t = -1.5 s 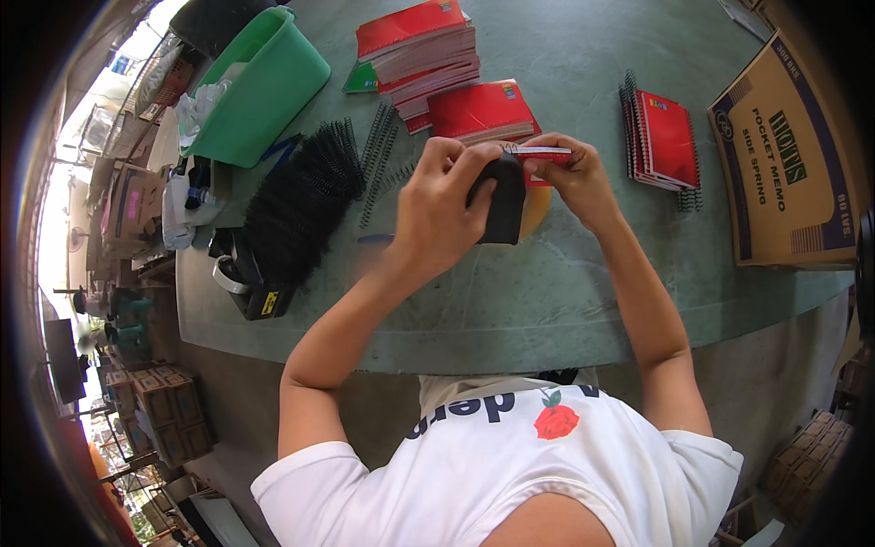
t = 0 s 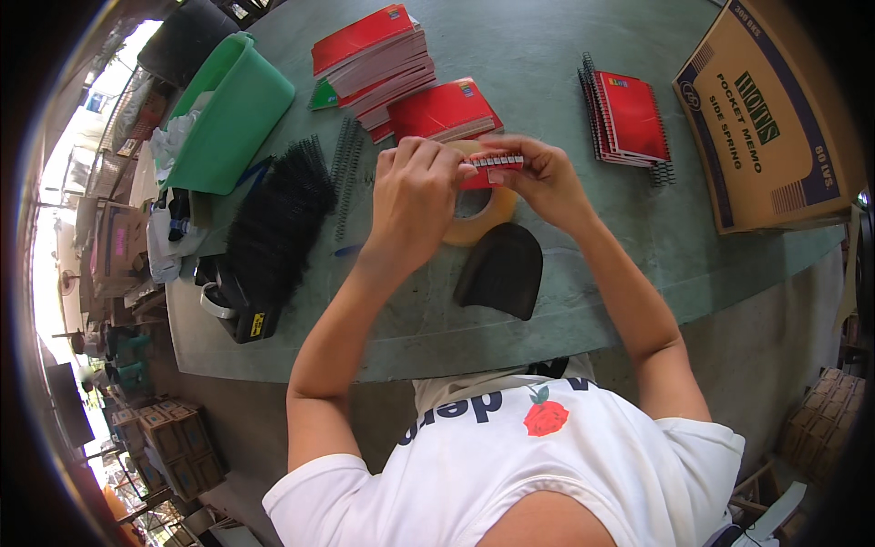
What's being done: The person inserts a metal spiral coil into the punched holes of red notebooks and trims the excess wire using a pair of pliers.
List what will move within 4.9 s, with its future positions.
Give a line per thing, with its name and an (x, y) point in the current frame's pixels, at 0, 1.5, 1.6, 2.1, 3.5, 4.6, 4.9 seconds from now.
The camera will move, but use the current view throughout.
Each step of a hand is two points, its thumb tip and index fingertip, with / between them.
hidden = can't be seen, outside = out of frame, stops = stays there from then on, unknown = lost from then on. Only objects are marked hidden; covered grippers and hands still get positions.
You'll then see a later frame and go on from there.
red pocket notebook: (487, 170) (635, 111) stops
red pocket notebook: (443, 109) (443, 109) (443, 109) (443, 109) (450, 161) stops
black spiral coil: hidden hidden hidden (348, 148) (353, 201) (352, 193) (346, 192)
left hand: (462, 173)/(462, 144) (414, 173)/(412, 161) (412, 171)/(410, 161) (365, 159)/(352, 160) (397, 187)/(396, 177) (395, 181)/(389, 178) (385, 172)/(375, 167)
right hand: (493, 170)/(480, 155) (622, 151)/(623, 124) (615, 151)/(618, 122) (493, 126)/(479, 111) (433, 155)/(421, 141) (438, 165)/(411, 154) (446, 174)/(413, 161)

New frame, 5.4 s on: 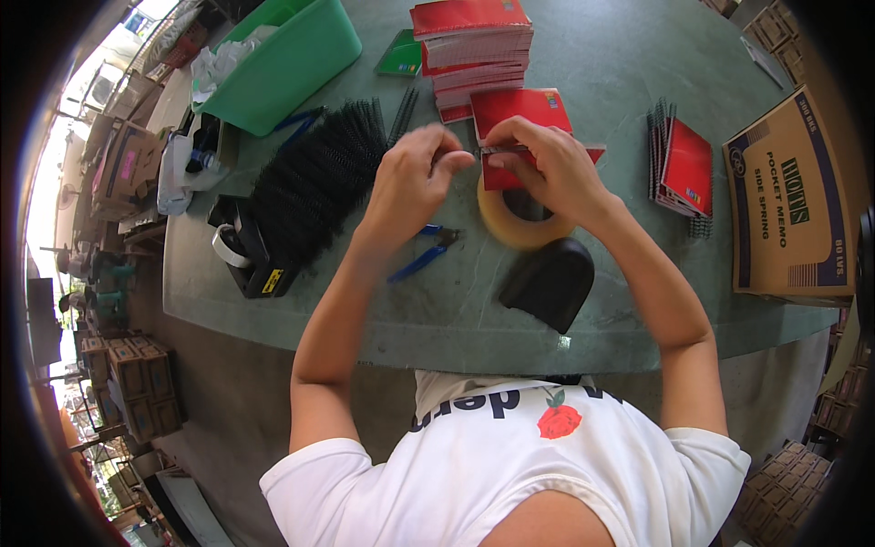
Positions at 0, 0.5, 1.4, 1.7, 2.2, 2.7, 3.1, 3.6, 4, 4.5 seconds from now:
black rubber pad: (550, 283) (550, 283) (506, 165) (507, 158) (540, 163) (548, 289) stops
red pocket notebook: (533, 165) (527, 165) (549, 176) (553, 177) (577, 181) (568, 181) (529, 171) (529, 175) (526, 184) (677, 145)
black spiral coil: (418, 153) (428, 151) hidden hidden hidden (506, 157) (511, 154) (509, 160) (503, 169) (700, 170)
left hand: (469, 155)/(456, 146) (555, 289)/(576, 246) (489, 140)/(492, 106) (500, 137)/(502, 111) (546, 156)/(555, 137) (560, 174)/(572, 153) (595, 196)/(609, 182) (596, 200)/(594, 189) (590, 197)/(596, 188) (657, 171)/(654, 158)
right hand: (498, 161)/(500, 143) (518, 163)/(517, 148) (559, 180)/(552, 163) (560, 179)/(554, 161) (565, 193)/(554, 171) (573, 179)/(564, 166) (574, 194)/(567, 182) (577, 192)/(566, 183) (576, 196)/(568, 192) (689, 149)/(682, 126)

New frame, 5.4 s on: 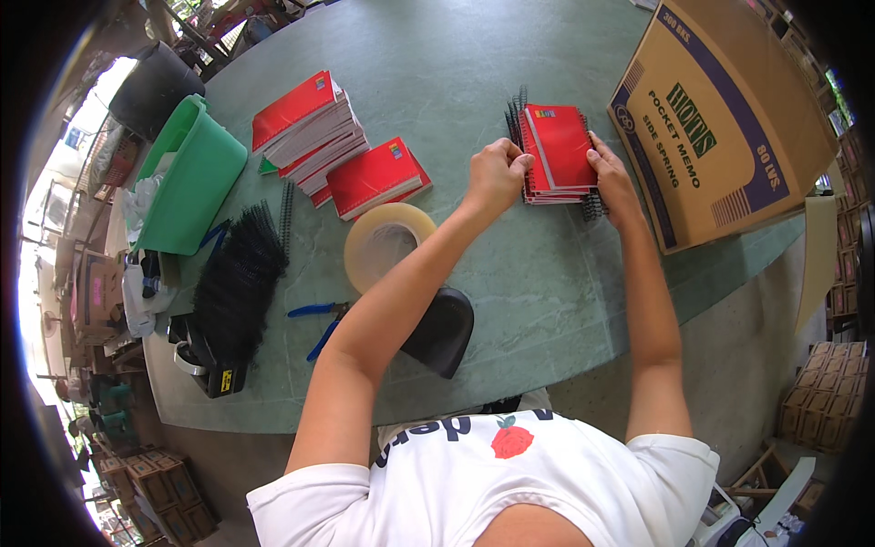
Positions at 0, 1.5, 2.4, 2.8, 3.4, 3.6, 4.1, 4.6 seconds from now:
red pocket notebook: (375, 175) (375, 175) (375, 175) (367, 177) (367, 182) (364, 184) (383, 213) (346, 156)
black spiral coil: hidden hidden hidden (293, 201) (268, 261) (272, 267) (312, 282) (302, 241)
left hand: (527, 153)/(514, 151) (559, 220)/(510, 165) (311, 177)/(309, 175) (310, 202)/(299, 206) (271, 240)/(281, 233) (279, 259)/(289, 248) (345, 268)/(344, 241) (356, 214)/(357, 197)
right hand: (590, 147)/(589, 134) (581, 144)/(583, 130) (446, 138)/(429, 133) (377, 207)/(353, 194) (371, 204)/(352, 190) (372, 192)/(359, 183) (364, 222)/(353, 214) (360, 146)/(338, 140)

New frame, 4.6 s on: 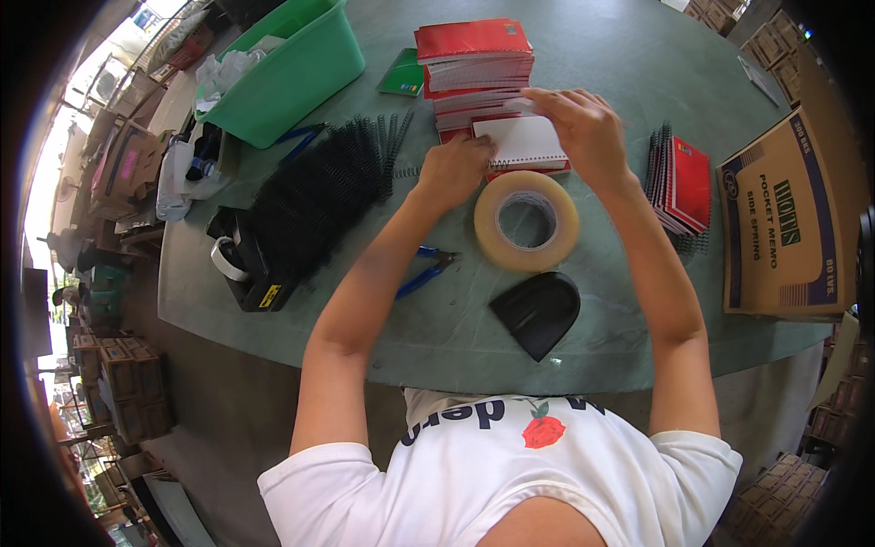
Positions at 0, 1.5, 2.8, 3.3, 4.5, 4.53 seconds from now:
black rubber pad: (537, 313) (537, 313) (557, 331) (455, 171) (537, 176) (548, 204)
red pocket notebook: (544, 109) (526, 188) (530, 187) (531, 191) (561, 196) (567, 196)
black spiral coil: (417, 171) (419, 213) (431, 209) (481, 175) hidden hidden
left hand: (486, 167)/(493, 151) (466, 187)/(459, 199) (558, 324)/(564, 289) (440, 157)/(450, 127) (542, 177)/(556, 155) (547, 204)/(561, 184)
right hand: (546, 106)/(527, 90) (511, 197)/(487, 175) (541, 190)/(537, 171) (543, 195)/(543, 177) (550, 207)/(536, 184) (550, 206)/(537, 182)

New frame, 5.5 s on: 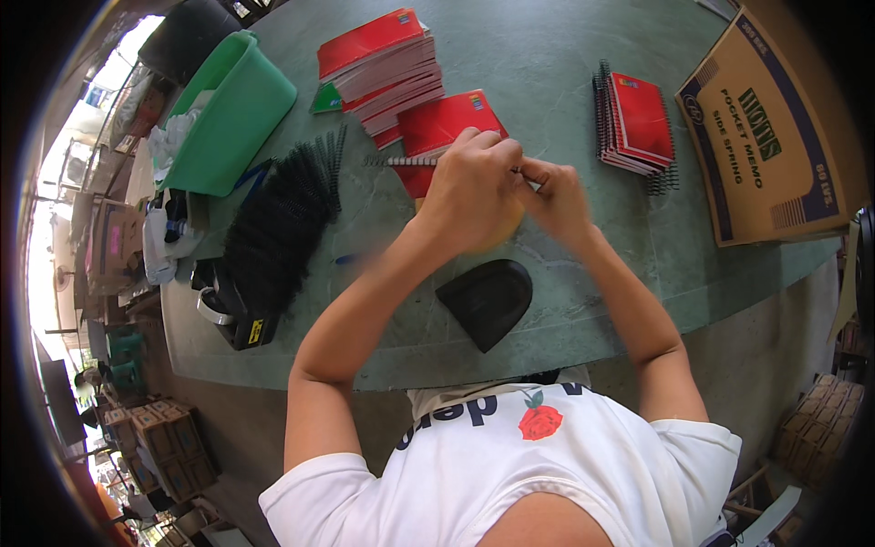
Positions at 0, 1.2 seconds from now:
red pocket notebook: (440, 175) (638, 118)
left hand: (506, 174)/(514, 159) (356, 140)/(337, 139)
right hand: (509, 178)/(501, 161) (574, 83)/(569, 70)

